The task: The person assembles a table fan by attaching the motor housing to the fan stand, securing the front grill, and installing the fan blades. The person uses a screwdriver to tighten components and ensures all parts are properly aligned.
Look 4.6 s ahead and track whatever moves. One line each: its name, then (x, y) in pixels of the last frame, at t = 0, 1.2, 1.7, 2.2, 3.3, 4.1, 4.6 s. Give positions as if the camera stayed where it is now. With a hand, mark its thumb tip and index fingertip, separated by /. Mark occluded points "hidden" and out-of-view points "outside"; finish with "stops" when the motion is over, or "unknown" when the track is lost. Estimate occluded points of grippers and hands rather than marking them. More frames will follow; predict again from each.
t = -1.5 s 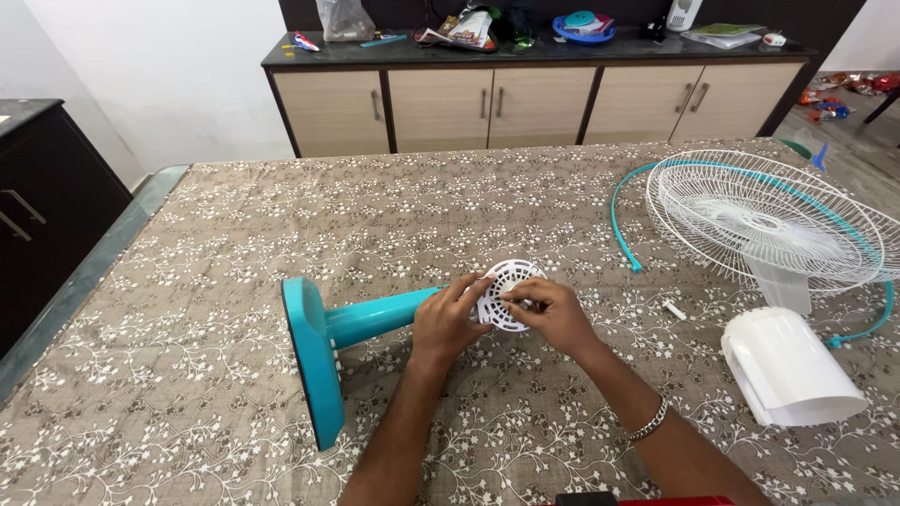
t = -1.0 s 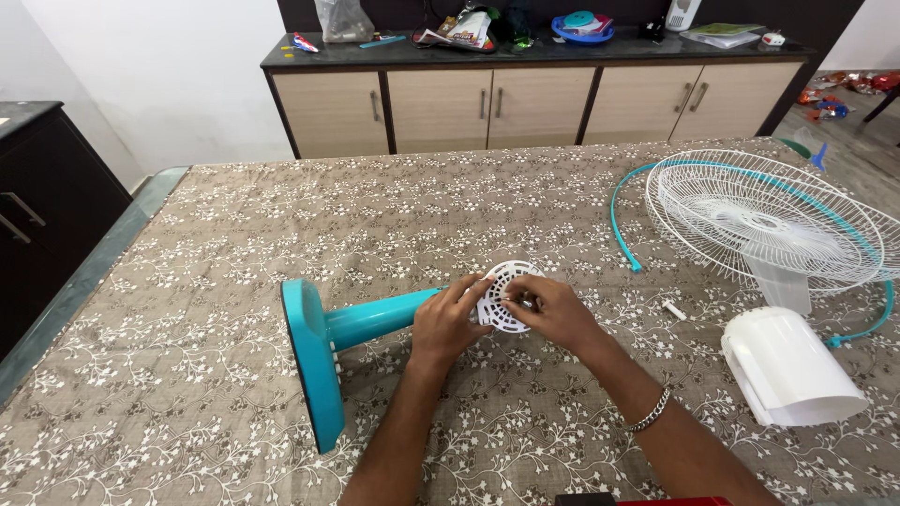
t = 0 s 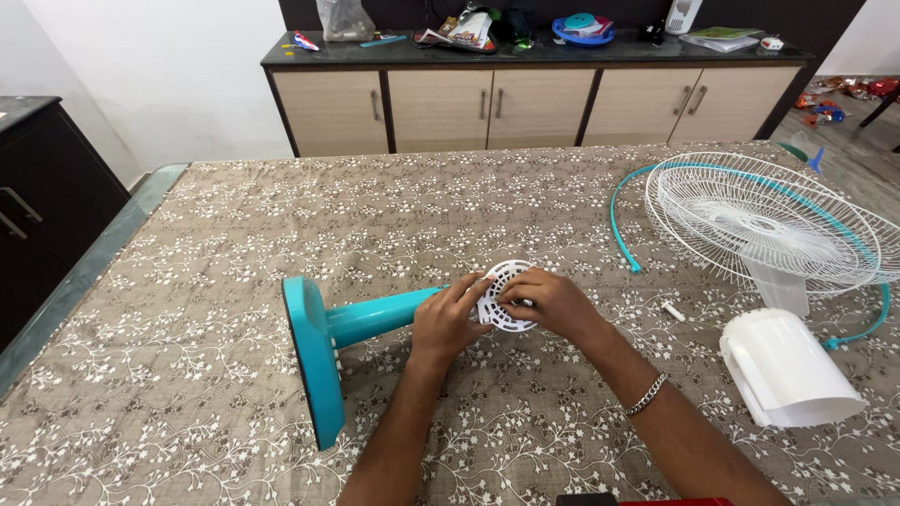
yellow screwdriver: hidden hidden (570, 323) (572, 331) (572, 264) (519, 298) (520, 298)
right hand: (504, 312)/(505, 302) (505, 310)/(503, 298) (575, 258)/(558, 266) (555, 324)/(560, 309) (577, 264)/(571, 255) (522, 304)/(514, 292) (522, 303)/(514, 291)

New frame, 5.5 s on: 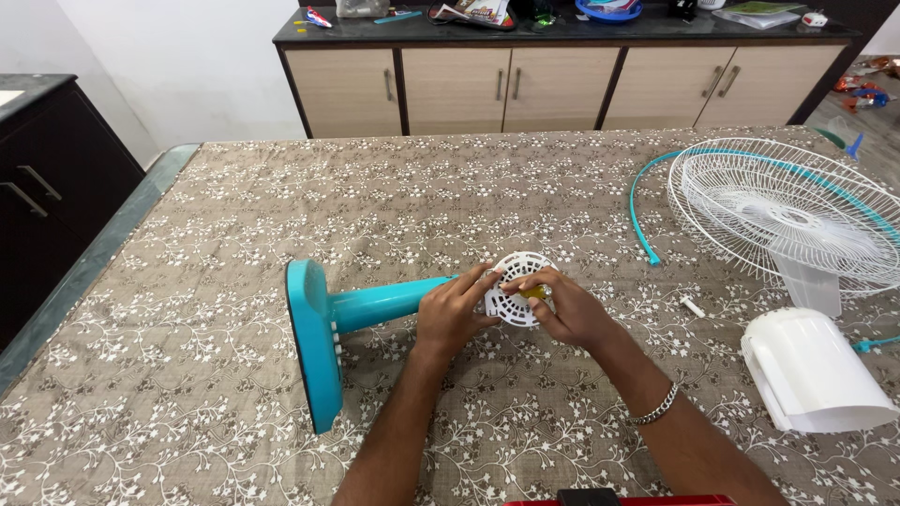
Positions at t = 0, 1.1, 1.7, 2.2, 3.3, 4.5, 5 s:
yellow screwdriver: (530, 292) (490, 398) (490, 417) (557, 293) (527, 283) (521, 289) (521, 294)
right hand: (529, 300)/(524, 287) (489, 368)/(500, 359) (504, 426)/(483, 410) (540, 303)/(535, 286) (516, 294)/(525, 281) (515, 315)/(511, 305) (507, 338)/(502, 324)

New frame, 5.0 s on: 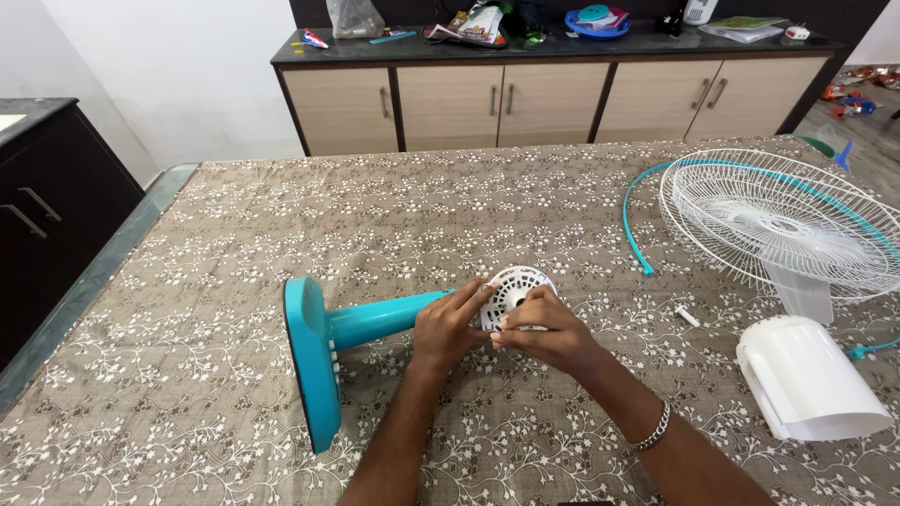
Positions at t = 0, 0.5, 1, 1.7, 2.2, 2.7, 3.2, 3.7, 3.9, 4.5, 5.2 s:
right hand: (503, 351)/(497, 338) (507, 338)/(506, 328) (514, 333)/(513, 321) (517, 328)/(514, 309) (519, 328)/(517, 310) (514, 331)/(513, 310) (520, 331)/(515, 312) stops

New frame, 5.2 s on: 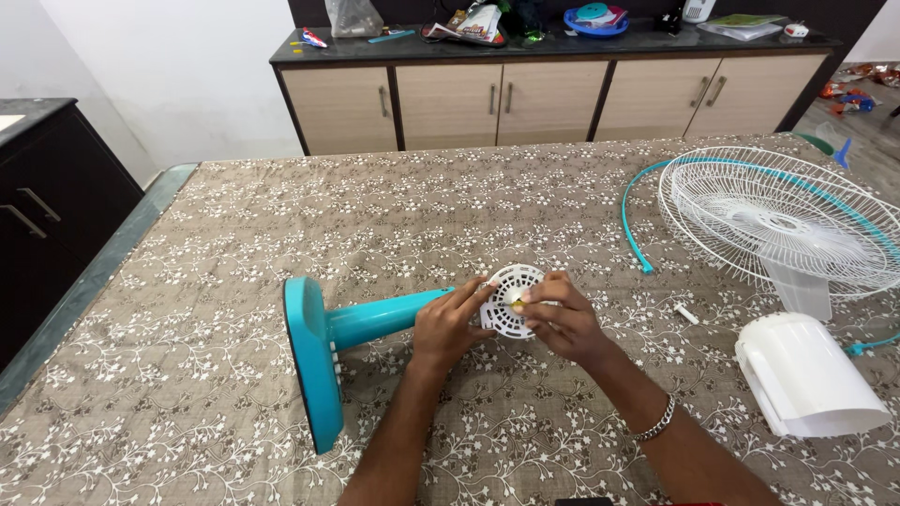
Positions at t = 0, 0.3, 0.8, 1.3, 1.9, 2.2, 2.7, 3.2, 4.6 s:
yellow screwdriver: (517, 305) (517, 309) (518, 309) (515, 302) (510, 292) (512, 280) hidden hidden (502, 289)
left hand: (496, 333)/(496, 288) (494, 335)/(493, 287) (495, 334)/(496, 288) (495, 334)/(495, 286) (513, 347)/(493, 284) stops
right hand: (521, 326)/(518, 314) (518, 331)/(519, 313) (514, 329)/(516, 317) (534, 315)/(519, 301) (520, 290)/(505, 272) (509, 272)/(505, 260) (496, 288)/(487, 272) (494, 287)/(485, 275) (505, 294)/(489, 270)

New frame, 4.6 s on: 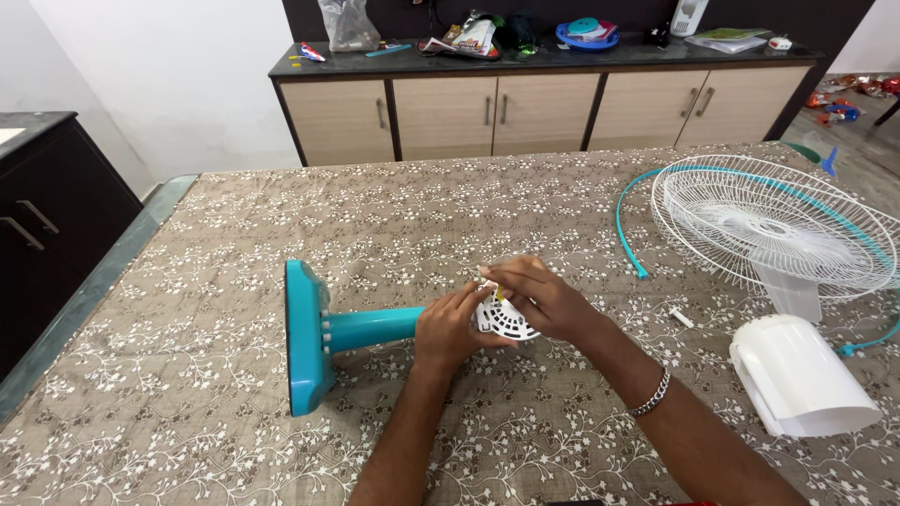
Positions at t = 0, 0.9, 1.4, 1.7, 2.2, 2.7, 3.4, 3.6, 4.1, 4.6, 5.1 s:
teal fan stand with white motor head: (391, 326) (390, 326) (392, 326) (391, 325) (392, 325) (392, 325) (392, 326) (392, 325) (392, 324) (391, 322) (374, 313)
yellow screwdriver: (501, 294) (504, 294) (506, 295) hidden hidden hidden (523, 285) (588, 266) (604, 295) (600, 311) (609, 326)
left hand: (516, 351)/(485, 289) (515, 351)/(483, 293) (515, 352)/(485, 289) (515, 353)/(486, 289) (515, 352)/(485, 288) (515, 353)/(485, 289) (516, 352)/(488, 288) (519, 352)/(489, 287) (519, 354)/(485, 279) (506, 367)/(491, 285) (487, 359)/(477, 292)
right hand: (504, 298)/(488, 275) (499, 310)/(488, 292) (506, 301)/(495, 282) (508, 300)/(494, 285) (509, 300)/(494, 284) (508, 300)/(496, 284) (534, 270)/(535, 256) (592, 238)/(590, 229) (586, 294)/(591, 282) (578, 306)/(581, 299) (658, 313)/(668, 305)

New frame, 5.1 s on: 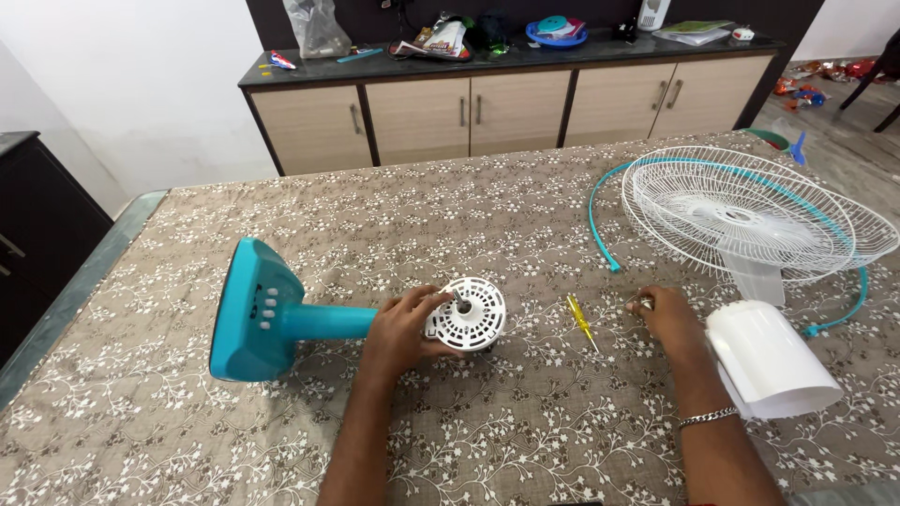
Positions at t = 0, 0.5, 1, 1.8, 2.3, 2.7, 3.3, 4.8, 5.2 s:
small white plastic knob pin: (647, 302) (609, 275) (515, 321) (507, 333) (503, 334) (505, 337) (505, 340) (501, 336) (501, 332)
left hand: (461, 361)/(449, 294) (478, 361)/(453, 284) (471, 352)/(445, 293) (466, 343)/(434, 299) (465, 343)/(433, 300) (466, 344)/(434, 302) (469, 347)/(435, 303) (465, 343)/(431, 303) (464, 340)/(429, 302)
right hand: (631, 304)/(641, 296) (600, 280)/(597, 265) (523, 324)/(519, 319) (513, 339)/(512, 334) (509, 338)/(511, 339) (507, 340)/(509, 338) (514, 327)/(513, 345) (514, 341)/(508, 334) (513, 338)/(506, 333)

